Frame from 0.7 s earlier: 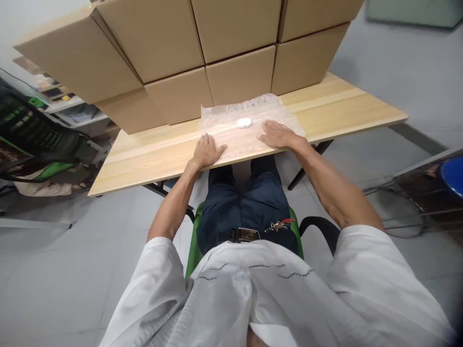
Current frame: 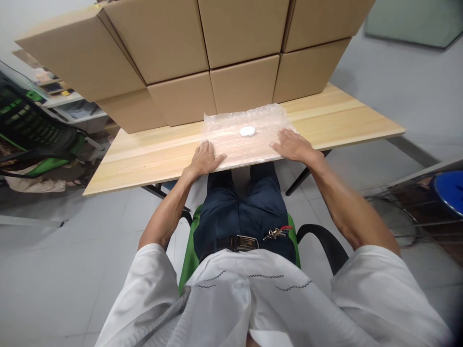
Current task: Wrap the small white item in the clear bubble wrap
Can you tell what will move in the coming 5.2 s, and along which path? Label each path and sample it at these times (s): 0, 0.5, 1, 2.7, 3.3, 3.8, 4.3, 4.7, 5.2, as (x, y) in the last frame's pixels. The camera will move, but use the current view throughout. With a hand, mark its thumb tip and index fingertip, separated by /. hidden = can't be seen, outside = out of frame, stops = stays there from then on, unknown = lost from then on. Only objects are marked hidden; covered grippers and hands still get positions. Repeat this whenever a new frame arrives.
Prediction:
small white oval case: (247, 131) (259, 130) (270, 128) (237, 142) stops
left hand: (222, 155)/(210, 143) (231, 142)/(225, 133) (232, 144)/(224, 135) (230, 135)/(224, 128) (228, 135)/(218, 128) (226, 134)/(217, 126) (231, 132)/(226, 124) (229, 132)/(222, 124) (226, 131)/(217, 124)
right hand: (269, 143)/(278, 131) (239, 138)/(236, 132) (269, 131)/(266, 127) (245, 131)/(243, 128) (265, 126)/(273, 117) (259, 122)/(266, 114) unknown

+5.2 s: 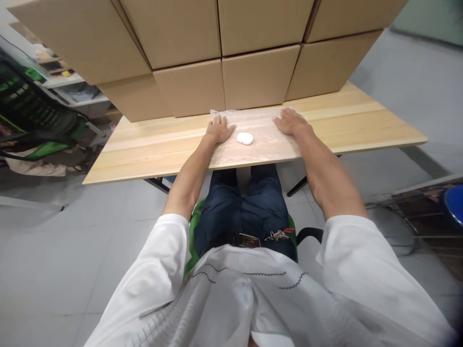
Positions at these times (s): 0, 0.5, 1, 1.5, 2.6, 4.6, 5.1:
small white oval case: (245, 138) (245, 138) (245, 138) (245, 138) (245, 138) (216, 146) hidden
left hand: (233, 125)/(224, 117) (225, 123)/(216, 117) (229, 128)/(227, 121) (227, 130)/(227, 122) (224, 130)/(223, 120) (238, 125)/(235, 132) (251, 132)/(252, 124)
right hand: (272, 118)/(282, 109) (273, 116)/(283, 108) (259, 125)/(260, 116) (240, 136)/(237, 128) (221, 183)/(209, 165) (219, 142)/(217, 142) (226, 147)/(228, 135)

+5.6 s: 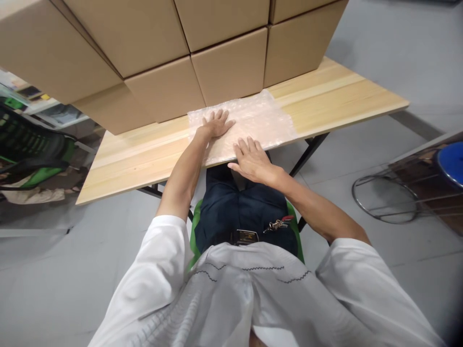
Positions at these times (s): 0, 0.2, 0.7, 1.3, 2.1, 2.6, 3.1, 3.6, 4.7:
small white oval case: hidden hidden (201, 145) (201, 145) (201, 145) (201, 145) (201, 145) (201, 144) (221, 143)
left hand: (233, 122)/(228, 112) (233, 123)/(228, 113) (238, 138)/(235, 123) (244, 134)/(237, 123) (247, 140)/(241, 126) (247, 144)/(242, 131) (248, 147)/(246, 141) unknown
right hand: (227, 163)/(230, 145) (227, 150)/(231, 138) (226, 132)/(228, 124) (264, 130)/(272, 118) (234, 121)/(236, 112) (246, 113)/(251, 103) (261, 105)/(266, 101) (202, 147)/(201, 139) (217, 145)/(218, 137)

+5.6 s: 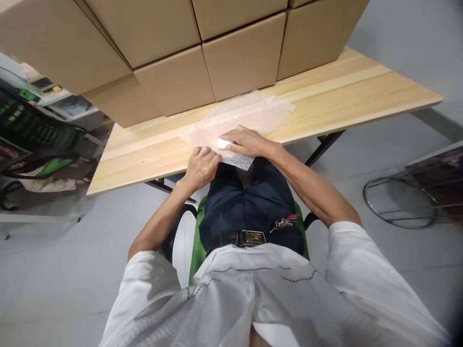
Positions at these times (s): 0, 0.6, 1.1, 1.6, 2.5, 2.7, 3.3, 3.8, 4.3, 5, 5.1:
small white oval case: (224, 144) (237, 141) (236, 143) (233, 146) (234, 145) (236, 145) (242, 149) (252, 142) (261, 136) stops
clear bubble wrap sheet: (237, 125) (244, 122) (246, 120) (244, 120) (240, 121) (239, 122) (239, 123) (237, 123) (244, 120) stops
left hand: (217, 159)/(220, 163) (228, 142)/(235, 141) (233, 136)/(233, 139) (236, 136)/(233, 140) (231, 134)/(230, 143) (232, 133)/(228, 143) (242, 140)/(239, 145) (250, 152)/(250, 141) (257, 146)/(256, 136) (233, 144)/(236, 128) (233, 143)/(235, 127)
right hand: (226, 146)/(215, 144) (236, 144)/(236, 146) (234, 143)/(242, 146) (236, 139)/(230, 135) (235, 151)/(232, 142) (239, 152)/(236, 146) (247, 154)/(242, 146) (266, 142)/(255, 139) (272, 139)/(263, 122) (258, 144)/(253, 130) (257, 144)/(253, 130)

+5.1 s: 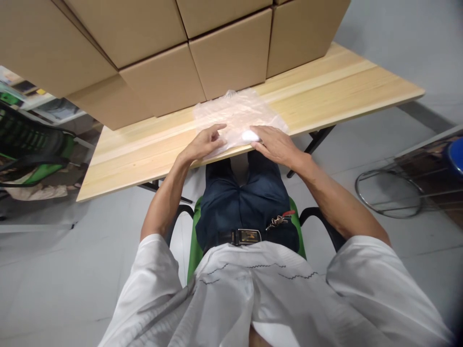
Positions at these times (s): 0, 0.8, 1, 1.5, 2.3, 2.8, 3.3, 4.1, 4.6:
small white oval case: (250, 136) (248, 136) (248, 137) (252, 136) (250, 139) (247, 141) (244, 135) (244, 134) (240, 135)
left hand: (226, 143)/(227, 126) (205, 152)/(212, 135) (204, 153)/(209, 134) (247, 150)/(252, 133) (248, 149)/(245, 133) (242, 150)/(241, 144) (233, 137)/(234, 139) (228, 137)/(234, 133) (228, 139)/(230, 131)
right hand: (250, 143)/(245, 129) (251, 144)/(243, 130) (250, 144)/(243, 131) (250, 146)/(241, 133) (252, 147)/(243, 134) (254, 143)/(245, 140) (258, 129)/(253, 129) (261, 129)/(251, 120) (242, 141)/(235, 131)

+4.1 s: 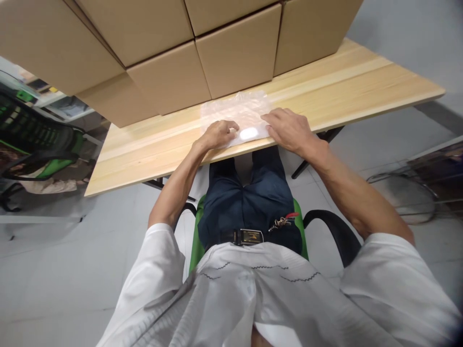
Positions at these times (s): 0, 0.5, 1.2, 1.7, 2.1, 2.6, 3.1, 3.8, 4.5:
small white oval case: (249, 133) (245, 134) (246, 134) (246, 136) (248, 142) (248, 140) (247, 132) stops
left hand: (232, 136)/(238, 132) (232, 138)/(235, 130) (204, 145)/(208, 134) (243, 144)/(246, 131) (245, 154)/(246, 137) (244, 145)/(245, 142) (238, 133)/(237, 136) (233, 129)/(225, 127) (232, 126)/(224, 119)
right hand: (266, 128)/(256, 119) (247, 140)/(239, 130) (245, 140)/(238, 129) (248, 140)/(240, 130) (249, 149)/(240, 134) (252, 147)/(247, 142) (261, 129)/(265, 136) (269, 130)/(270, 134) (265, 131)/(268, 134)

